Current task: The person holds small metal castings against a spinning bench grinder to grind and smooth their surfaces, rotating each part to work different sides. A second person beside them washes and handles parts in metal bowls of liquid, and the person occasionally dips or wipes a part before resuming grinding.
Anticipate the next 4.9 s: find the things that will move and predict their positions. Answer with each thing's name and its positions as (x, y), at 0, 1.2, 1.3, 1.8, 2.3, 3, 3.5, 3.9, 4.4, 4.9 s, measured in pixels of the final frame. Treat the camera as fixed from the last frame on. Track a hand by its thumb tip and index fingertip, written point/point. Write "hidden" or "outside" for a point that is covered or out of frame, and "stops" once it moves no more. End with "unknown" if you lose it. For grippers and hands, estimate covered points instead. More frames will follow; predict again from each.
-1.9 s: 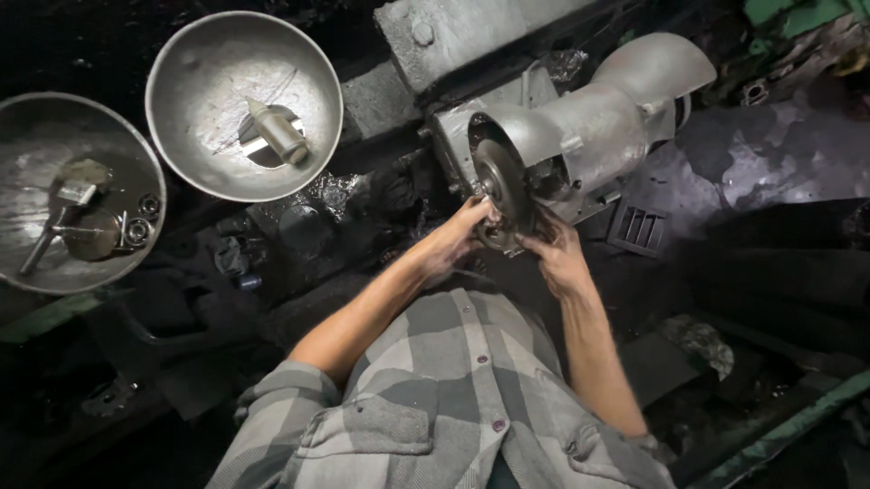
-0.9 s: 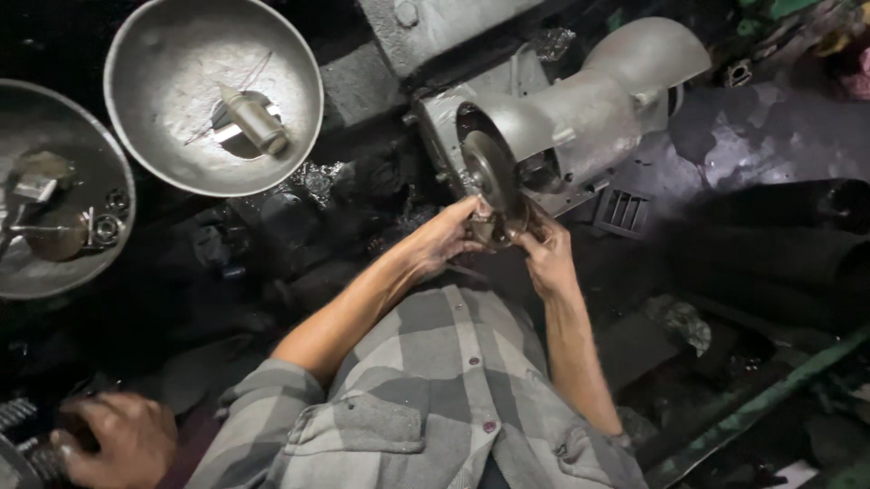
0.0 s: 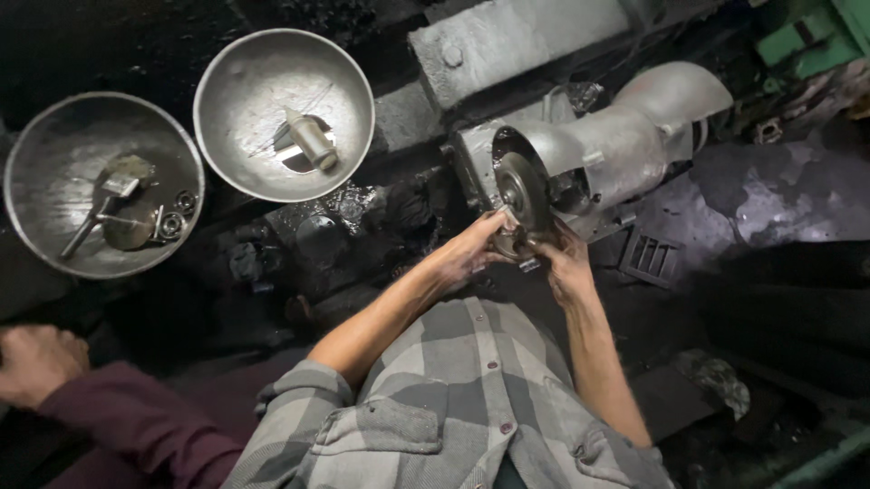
round metal disc casting with shaft: (514, 238) (524, 267) (520, 260) (503, 236) (511, 235) (511, 230) (503, 256) (513, 248) (498, 241) (500, 237)
left hand: (509, 214)/(513, 226) (512, 247)/(526, 257) (506, 231)/(520, 246) (491, 207)/(512, 221) (503, 211)/(519, 222) (499, 200)/(519, 219) (499, 261)/(503, 246) (499, 225)/(525, 232) (487, 223)/(509, 231) (487, 210)/(512, 227)
right hand: (533, 244)/(537, 211) (534, 277)/(537, 254) (529, 272)/(530, 255) (519, 238)/(522, 214) (527, 243)/(528, 214) (527, 240)/(527, 209) (521, 263)/(519, 234) (525, 259)/(534, 221) (511, 247)/(514, 220) (516, 245)/(513, 219)

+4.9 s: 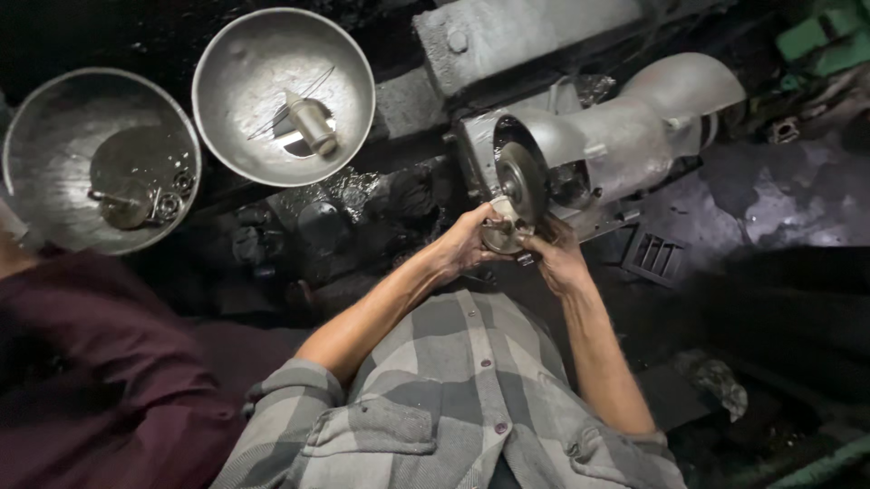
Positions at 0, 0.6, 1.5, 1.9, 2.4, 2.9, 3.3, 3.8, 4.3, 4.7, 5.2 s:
round metal disc casting with shaft: (506, 231) (511, 256) (516, 248) (521, 252) (536, 255) (532, 274) (517, 244) (525, 255) (543, 271) (536, 290) (519, 250)
left hand: (493, 203)/(518, 221) (481, 226)/(518, 245) (476, 227)/(506, 243) (483, 226)/(512, 248) (503, 237)/(526, 254) (505, 259)/(542, 264) (466, 223)/(518, 229) (480, 231)/(521, 235) (503, 251)/(539, 260) (507, 275)/(538, 263) (471, 220)/(519, 232)
right hand: (522, 240)/(521, 213) (507, 275)/(519, 248) (509, 259)/(534, 227) (513, 264)/(539, 234) (526, 269)/(554, 244) (527, 293)/(542, 253) (507, 256)/(516, 243) (511, 261)/(522, 254) (529, 283)/(550, 265) (527, 307)/(546, 276) (513, 262)/(527, 237)

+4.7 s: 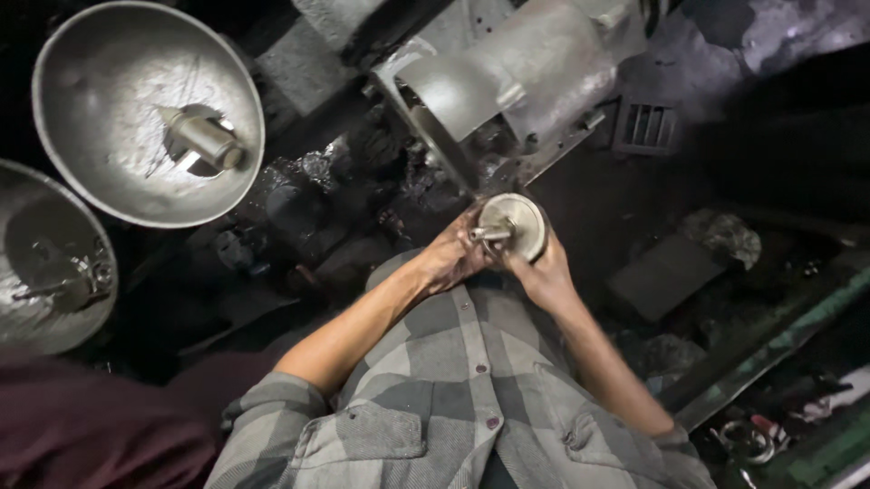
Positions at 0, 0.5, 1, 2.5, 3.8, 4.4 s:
round metal disc casting with shaft: (508, 228) (479, 192) (492, 195) (485, 196) (474, 187) (499, 194)
left hand: (469, 228)/(504, 198) (414, 180)/(473, 173) (434, 189)/(486, 185) (428, 183)/(483, 180) (411, 180)/(463, 165) (441, 182)/(485, 187)
right hand: (504, 248)/(517, 207) (478, 204)/(486, 172) (492, 212)/(504, 173) (481, 205)/(492, 178) (470, 195)/(467, 193) (494, 207)/(501, 188)

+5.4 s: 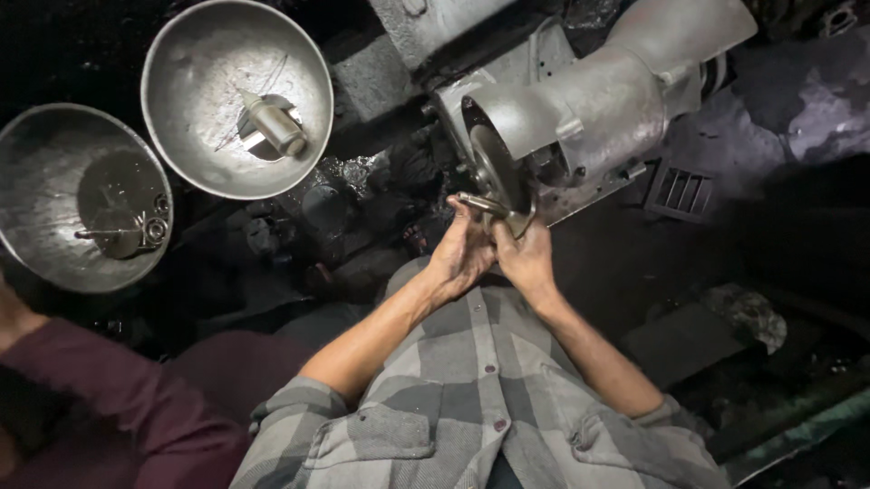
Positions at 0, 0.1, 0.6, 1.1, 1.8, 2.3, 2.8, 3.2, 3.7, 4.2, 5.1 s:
round metal disc casting with shaft: (511, 215) (510, 215) (535, 229) (541, 252) (512, 215) (572, 241) (524, 230) (511, 214) (556, 239) (519, 228) (570, 244)
left hand: (452, 200)/(508, 197) (453, 198)/(506, 197) (491, 215)/(533, 214) (503, 245)/(548, 226) (465, 196)/(509, 200) (524, 229)/(563, 231) (485, 223)/(530, 218) (463, 199)/(504, 201) (525, 233)/(552, 227) (483, 217)/(519, 213) (518, 232)/(560, 237)
right hand: (499, 223)/(493, 218) (497, 222)/(495, 212) (524, 240)/(552, 210) (529, 265)/(543, 236) (509, 221)/(516, 205) (558, 258)/(596, 222) (523, 248)/(529, 213) (505, 227)/(508, 199) (541, 258)/(573, 219) (512, 242)/(518, 215) (538, 264)/(586, 230)

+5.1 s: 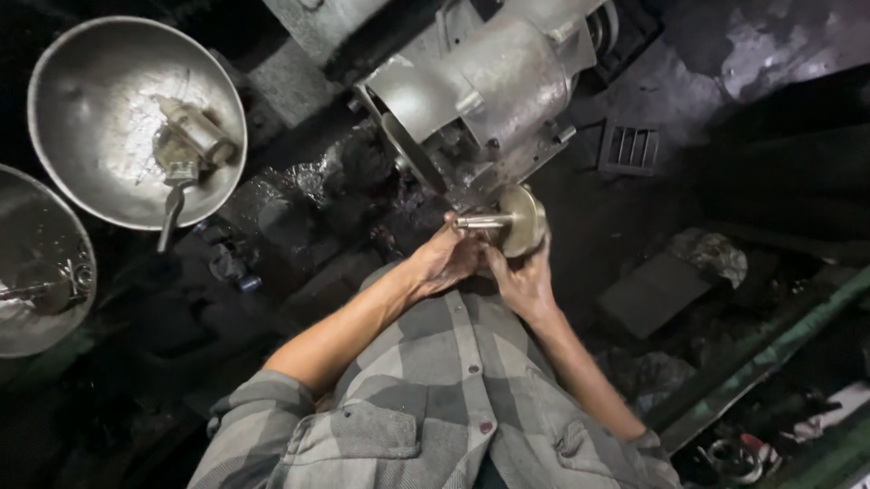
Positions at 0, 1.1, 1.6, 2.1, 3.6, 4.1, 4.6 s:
round metal disc casting with shaft: (515, 221) (469, 201) (461, 237) (365, 251) (229, 295) (90, 394) (95, 394)
dark-handled cleaning brush: (177, 194) (177, 194) (177, 194) hidden (195, 197) outside (41, 218)
left hand: (461, 219)/(506, 215) (422, 190)/(464, 192) (431, 242)/(455, 204) (319, 265)/(351, 224) (193, 307)/(201, 270) outside outside
right hand: (488, 246)/(529, 205) (466, 215)/(470, 202) (504, 238)/(490, 194) (457, 258)/(438, 247) (253, 171)/(220, 161) (37, 192)/(3, 188) (91, 223)/(66, 234)

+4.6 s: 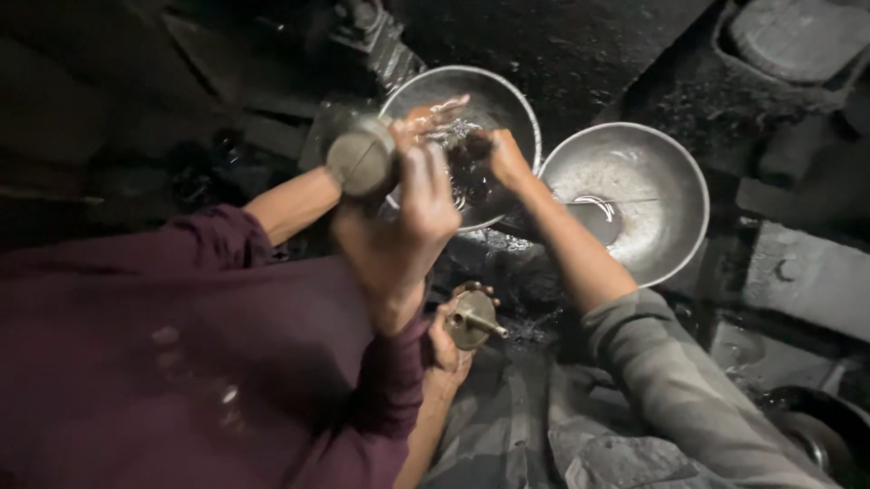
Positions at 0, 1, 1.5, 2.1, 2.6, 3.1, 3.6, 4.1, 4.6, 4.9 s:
round metal disc casting with shaft: (472, 319) (620, 187) (621, 176) (611, 168) (606, 211) (602, 187) (594, 185) (599, 196) (586, 197) (585, 201)
dark-handled cleaning brush: (477, 147) (767, 170) (660, 227) (641, 215) (750, 168) (717, 201) (660, 229) (674, 202) (701, 182) (715, 195)
left hand: (379, 192)/(401, 159) (614, 144)/(651, 157) (609, 131)/(654, 125) (594, 135)/(630, 117) (610, 169)/(644, 177) (599, 148)/(635, 142) (588, 146)/(621, 141) (614, 152)/(604, 154) (606, 163)/(596, 158) (597, 169)/(592, 171)
right hand: (472, 166)/(454, 154) (701, 165)/(711, 152) (634, 218)/(637, 204) (613, 208)/(623, 199) (684, 165)/(698, 158) (671, 192)/(679, 188) (642, 229)/(641, 215) (648, 193)/(668, 187) (639, 182)/(662, 179) (670, 190)/(690, 187)

